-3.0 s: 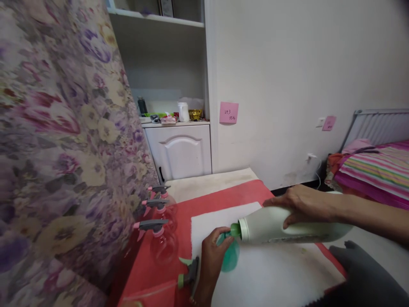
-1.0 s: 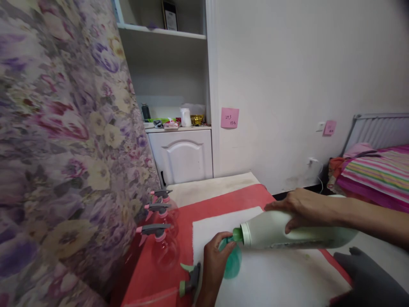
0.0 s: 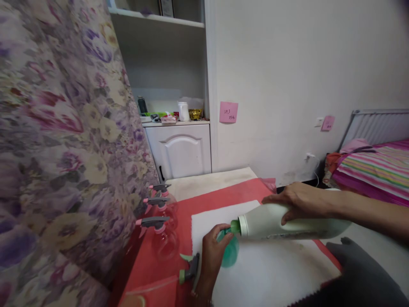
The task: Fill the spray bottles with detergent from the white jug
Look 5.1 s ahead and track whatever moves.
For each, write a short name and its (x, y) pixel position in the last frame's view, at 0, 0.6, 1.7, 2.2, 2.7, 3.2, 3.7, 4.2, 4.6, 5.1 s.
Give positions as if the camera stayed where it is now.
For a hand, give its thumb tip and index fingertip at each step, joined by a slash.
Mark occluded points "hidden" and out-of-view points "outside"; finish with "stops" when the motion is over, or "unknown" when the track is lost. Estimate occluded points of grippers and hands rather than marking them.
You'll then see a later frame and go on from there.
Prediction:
white detergent jug: (289, 222) (288, 221) (288, 221) (289, 221) (288, 221) (289, 220) (288, 220) (290, 230) (289, 228) (243, 195)
left hand: (230, 234)/(231, 228) (230, 233)/(231, 228) (231, 233)/(231, 228) (231, 233)/(231, 227) (231, 233)/(231, 227) (231, 232)/(231, 227) (231, 232)/(231, 227) (230, 231)/(230, 226) (223, 227)/(225, 219) (223, 240)/(220, 226)
right hand: (284, 222)/(263, 203) (283, 221)/(263, 204) (282, 221)/(265, 204) (283, 221)/(263, 203) (283, 221)/(264, 202) (283, 221)/(265, 204) (282, 220)/(266, 204) (284, 226)/(268, 206) (286, 212)/(272, 194) (249, 193)/(254, 177)

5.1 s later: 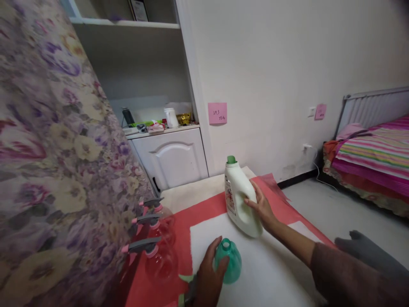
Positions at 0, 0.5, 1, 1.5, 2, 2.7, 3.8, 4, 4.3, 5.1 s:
green spray bottle body: (229, 262) (229, 260) (229, 262) (244, 263) (258, 279) (257, 276) (259, 277) (258, 278) (258, 277) (262, 279)
grey and green spray trigger head: (190, 291) (190, 291) (196, 290) (193, 290) (196, 280) (233, 276) (259, 245) (259, 244) (260, 245) (260, 248)
left hand: (224, 256)/(220, 239) (229, 279)/(219, 245) (195, 276)/(199, 278) (182, 299)/(190, 302) (190, 290)/(195, 287) (248, 291)/(213, 258) (262, 258)/(254, 248) (264, 256)/(254, 247) (263, 261)/(255, 248) (260, 264)/(257, 250)
right hand: (246, 199)/(251, 180) (253, 223)/(256, 204) (235, 289)/(227, 236) (250, 288)/(242, 242) (265, 304)/(254, 252) outside/(253, 252) (265, 306)/(254, 253) outside/(253, 253) (264, 306)/(254, 253) (271, 300)/(260, 250)

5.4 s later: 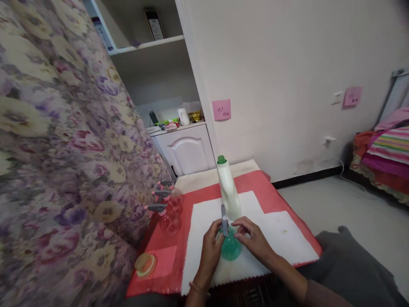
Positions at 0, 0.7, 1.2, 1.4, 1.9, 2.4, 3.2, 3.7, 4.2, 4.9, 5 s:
left hand: (226, 231)/(226, 222) (224, 233)/(222, 218) (216, 229)/(220, 221) (218, 219)/(221, 224) (223, 220)/(222, 224) stops
right hand: (237, 234)/(232, 227) (226, 230)/(222, 223) (222, 230)/(221, 228) (222, 231)/(222, 229) (224, 232)/(225, 229) (225, 234)/(222, 228) (222, 231)/(221, 229) (222, 232)/(225, 229) (222, 233)/(225, 227) stops

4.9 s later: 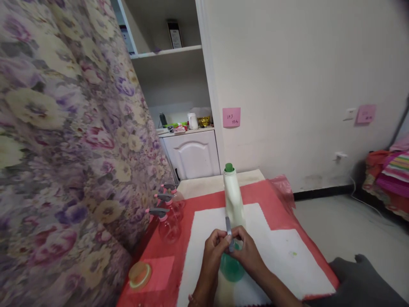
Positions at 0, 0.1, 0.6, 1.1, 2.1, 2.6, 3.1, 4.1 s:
green spray bottle body: (233, 264) (233, 264) (233, 264) (233, 264) (233, 264) (233, 260) (235, 261) (244, 260)
grey and green spray trigger head: (229, 233) (229, 233) (229, 233) (229, 233) (229, 232) (230, 234) (231, 233) (238, 232)
left hand: (230, 236)/(228, 240) (230, 236)/(228, 240) (230, 236)/(228, 241) (230, 236)/(228, 241) (230, 236)/(228, 240) (220, 235)/(225, 233) (227, 252)/(228, 245) (222, 255)/(221, 246)
right hand: (227, 246)/(232, 240) (227, 249)/(229, 238) (229, 246)/(228, 242) (228, 248)/(232, 240) (228, 245)/(230, 242) (232, 269)/(234, 240) (240, 268)/(238, 241) (246, 280)/(248, 238)

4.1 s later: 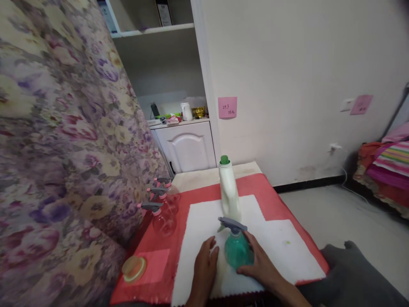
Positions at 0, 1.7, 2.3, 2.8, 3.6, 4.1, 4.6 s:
green spray bottle body: (238, 252) (259, 180) stops
grey and green spray trigger head: (233, 225) (259, 164) stops
pink spray bottle with grey trigger: (162, 221) (162, 221) (162, 221) (162, 221) (159, 222) (174, 223) (233, 253)
right hand: (241, 271)/(242, 231) (260, 176)/(260, 172) (263, 182)/(265, 175) (250, 254)/(241, 244) (234, 274)/(232, 266) (236, 272)/(232, 262) (236, 277)/(238, 238)

